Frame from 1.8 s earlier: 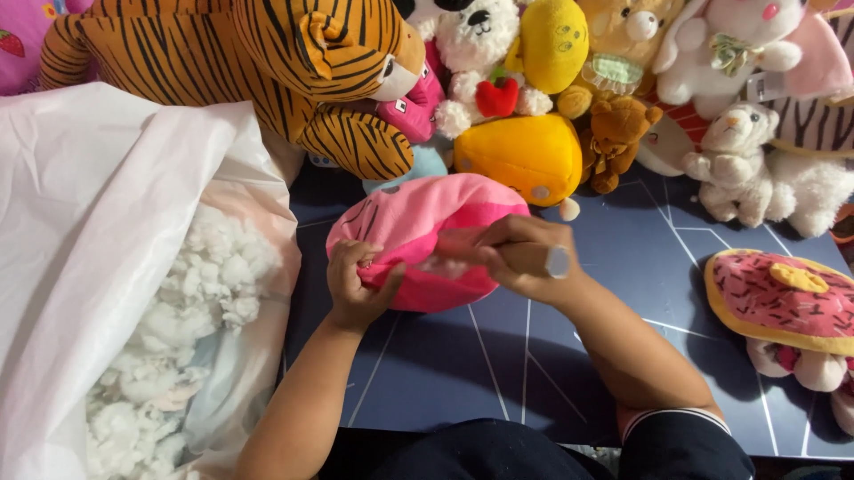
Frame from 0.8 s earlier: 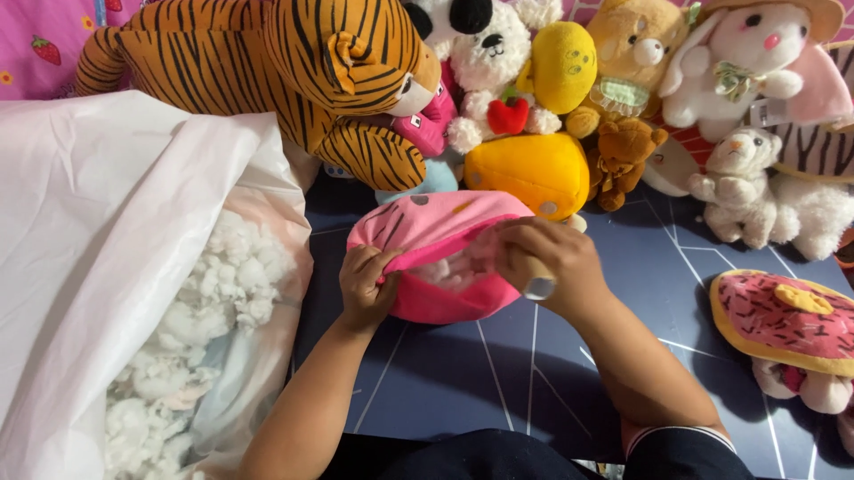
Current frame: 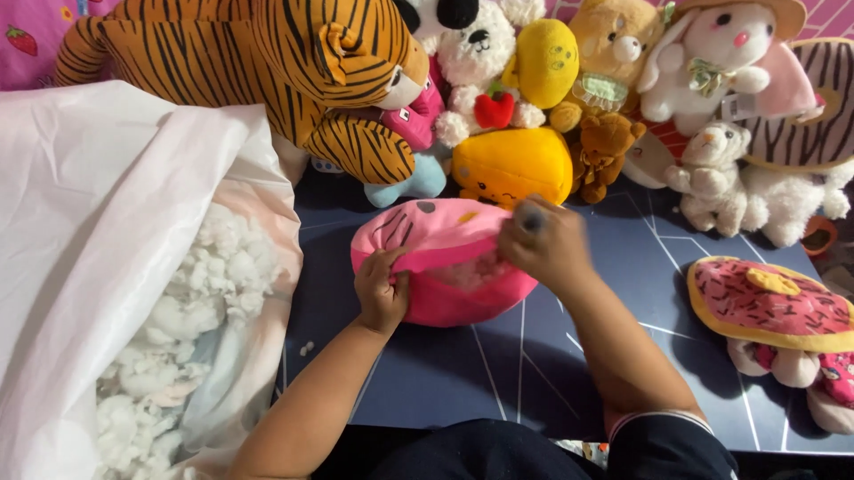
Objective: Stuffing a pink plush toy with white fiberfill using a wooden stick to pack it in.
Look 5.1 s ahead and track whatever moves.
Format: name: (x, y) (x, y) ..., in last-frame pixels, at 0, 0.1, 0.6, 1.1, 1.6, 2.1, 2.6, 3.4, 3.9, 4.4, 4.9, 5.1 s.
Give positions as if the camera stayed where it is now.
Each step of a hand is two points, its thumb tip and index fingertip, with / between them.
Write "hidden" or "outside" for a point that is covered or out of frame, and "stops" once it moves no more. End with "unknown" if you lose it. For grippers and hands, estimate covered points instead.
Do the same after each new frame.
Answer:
pink plush toy: (443, 261) (443, 260) (451, 263) (448, 258) (445, 254) (446, 252) (443, 250) (440, 247) (439, 247) (435, 243) stops
wooden stick: (518, 237) (510, 214) (482, 261) (477, 266) (485, 278) (504, 283) (503, 278) (479, 274) (497, 271) (496, 284) (503, 276) (452, 273)
left hand: (403, 260)/(410, 249) (404, 259)/(406, 249) (392, 266)/(402, 253) (389, 266)/(397, 251) (391, 267)/(399, 252) (393, 263)/(401, 252) (387, 265)/(397, 251) (381, 264)/(392, 249) (384, 265)/(396, 250) (381, 261)/(389, 250) stops
right hand: (498, 233)/(521, 238) (492, 211)/(511, 227) (457, 260)/(463, 258) (454, 273)/(451, 273) (477, 268)/(452, 273) (489, 275)/(504, 295) (475, 263)/(482, 274) (457, 273)/(458, 275) (475, 262)/(473, 262) (476, 284)/(474, 281) (484, 270)/(491, 282) (427, 267)/(447, 284)

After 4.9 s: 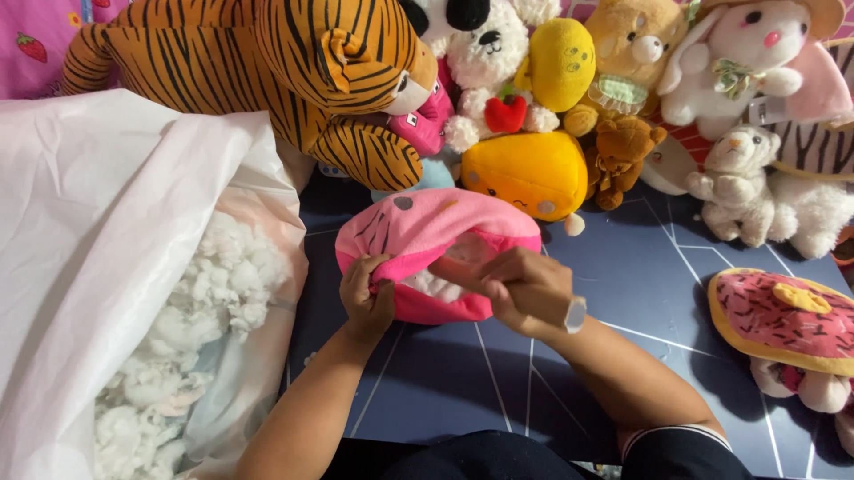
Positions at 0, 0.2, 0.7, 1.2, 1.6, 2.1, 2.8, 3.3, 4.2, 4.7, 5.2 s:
wooden stick: (507, 291) (454, 287) (457, 279) (454, 287) (460, 291) (476, 264) (474, 276) (501, 290) (502, 279) (492, 270) (461, 271)
left hand: (385, 272)/(393, 260) (386, 268)/(393, 259) (384, 269)/(390, 260) (387, 270)/(392, 262) (393, 273)/(394, 263) (394, 277)/(396, 262) (394, 273)/(396, 263) (401, 271)/(403, 260) (404, 270)/(415, 253) (407, 269)/(421, 247) (405, 275)/(421, 257)
right hand: (487, 286)/(495, 297) (429, 281)/(450, 297) (427, 273)/(444, 277) (428, 273)/(454, 289) (430, 284)/(464, 299) (453, 261)/(460, 264) (458, 282)/(474, 281) (487, 293)/(462, 280) (559, 297)/(501, 288) (506, 255)/(496, 272) (442, 268)/(455, 282)

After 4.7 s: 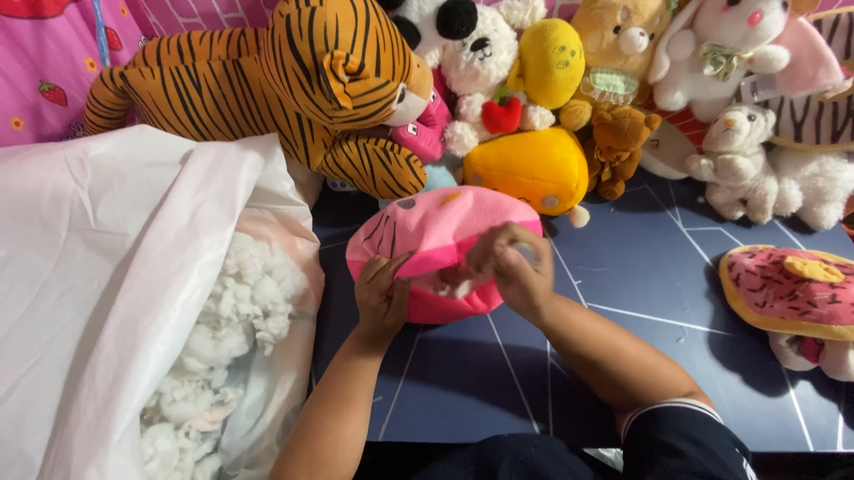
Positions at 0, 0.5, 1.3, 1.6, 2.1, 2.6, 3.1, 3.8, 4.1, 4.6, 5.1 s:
pink plush toy: (443, 253) (439, 249) (440, 253) (441, 253) (454, 245) (460, 239) (464, 237) (455, 235) (451, 238) (434, 250) (442, 244)
wooden stick: (487, 264) (458, 268) (490, 263) (508, 262) (484, 259) (484, 257) (481, 260) (481, 255) (507, 267) (488, 242) (467, 270)
left hand: (405, 271)/(417, 249) (403, 276)/(417, 258) (398, 269)/(409, 257) (409, 273)/(416, 256) (369, 225)/(356, 207) (402, 204)/(376, 195) (395, 211)/(379, 187) (409, 258)/(408, 242) (409, 274)/(413, 255) (392, 273)/(397, 263) (404, 282)/(415, 260)
right hand: (499, 248)/(492, 266) (439, 267)/(453, 280) (470, 254)/(478, 265) (497, 257)/(505, 273) (458, 261)/(468, 267) (458, 259)/(468, 267) (456, 261)/(469, 268) (471, 255)/(477, 266) (498, 272)/(499, 283) (483, 229)/(483, 238) (452, 278)/(454, 286)

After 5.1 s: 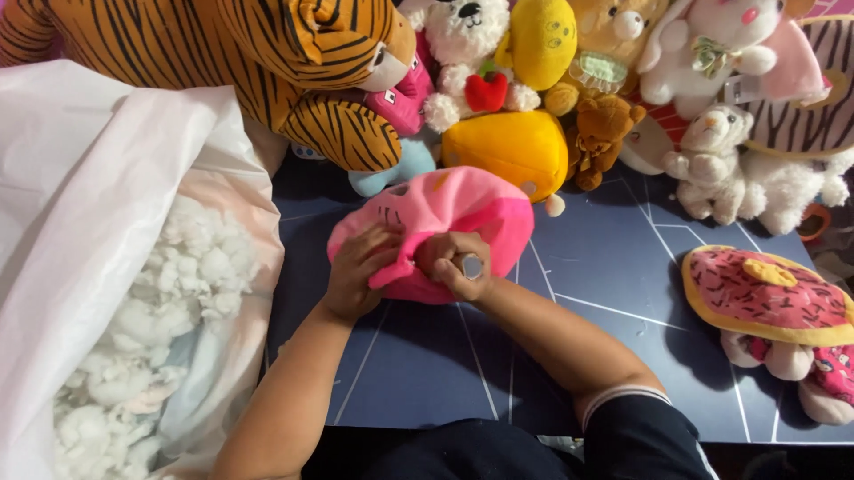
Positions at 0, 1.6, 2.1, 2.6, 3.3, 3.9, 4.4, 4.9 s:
pink plush toy: (431, 232) (442, 236) (450, 240) (446, 237) (453, 244) (453, 243) (445, 237) (439, 233)
wooden stick: (455, 261) (528, 260) (495, 263) (499, 231) (559, 248) (464, 279) (458, 261) (494, 224)
right hand: (439, 268)/(439, 277) (499, 255)/(501, 262) (489, 278)/(494, 286) (484, 228)/(485, 237) (577, 244)/(579, 260) (457, 294)/(469, 299) (447, 264)/(458, 274) (477, 226)/(485, 233)

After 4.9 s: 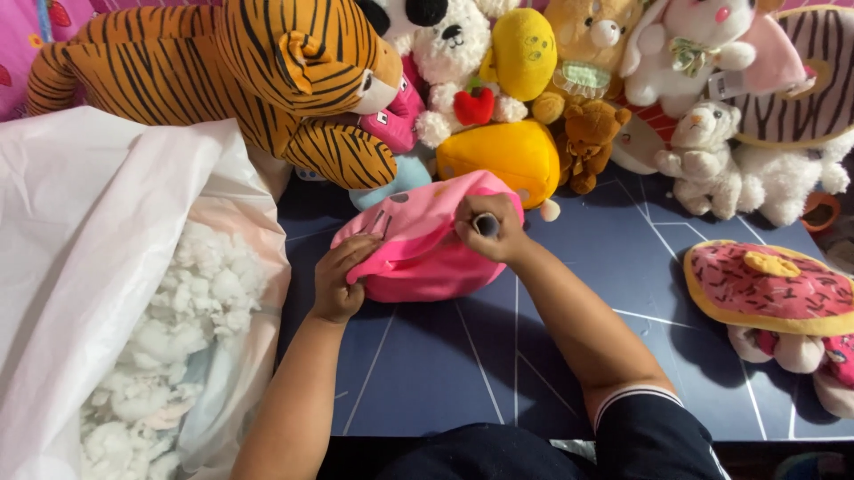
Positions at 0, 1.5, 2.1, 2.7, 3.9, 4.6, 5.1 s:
pink plush toy: (426, 237) (430, 248) (411, 263) (403, 257) (408, 273) (406, 276) (423, 273)
wooden stick: (480, 225) (466, 264) (476, 270) (611, 253) (529, 248) stops
left hand: (364, 274)/(383, 244) (396, 282)/(375, 259) (336, 258)/(336, 247) (378, 314)/(375, 288) (406, 281)/(394, 224) (400, 256)/(388, 217) (409, 258)/(407, 223)
right hand: (461, 228)/(469, 234) (472, 286)/(473, 289) (498, 299)/(495, 300) (598, 254)/(629, 246) (435, 252)/(416, 204) (429, 242)/(439, 228) (430, 231)/(438, 219)

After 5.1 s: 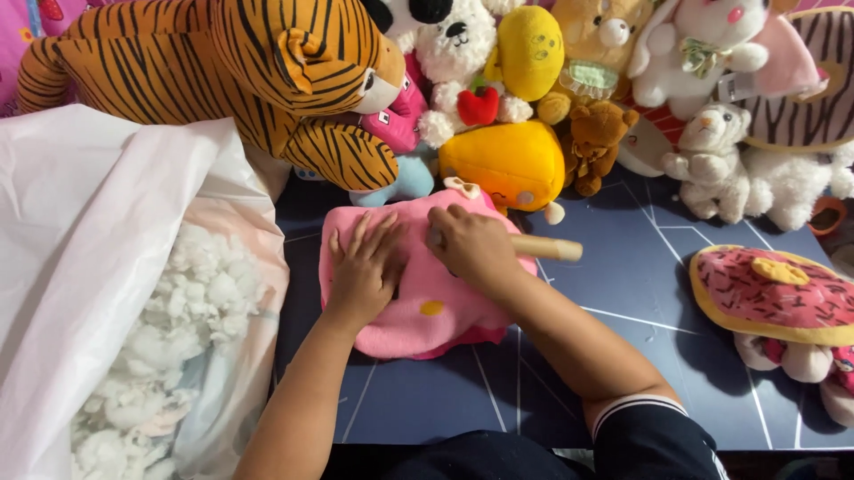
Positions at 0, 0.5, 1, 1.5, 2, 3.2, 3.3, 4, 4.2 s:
pink plush toy: (424, 276) (416, 271) (421, 270) (431, 273) (435, 263) (418, 252) (417, 258) (411, 267) (410, 265)
left hand: (410, 260)/(408, 224) (378, 245)/(374, 214) (401, 254)/(393, 219) (405, 258)/(397, 223) (401, 303)/(390, 246) (378, 268)/(357, 244) (374, 266)/(348, 242) (263, 303)/(167, 249) (233, 309)/(190, 267)
right hand: (432, 233)/(440, 221) (445, 235)/(453, 220) (444, 238)/(457, 223) (431, 245)/(450, 229) (460, 213)/(483, 199) (462, 237)/(459, 221) (455, 243)/(452, 229) (442, 249)/(442, 238) (442, 249)/(440, 236)

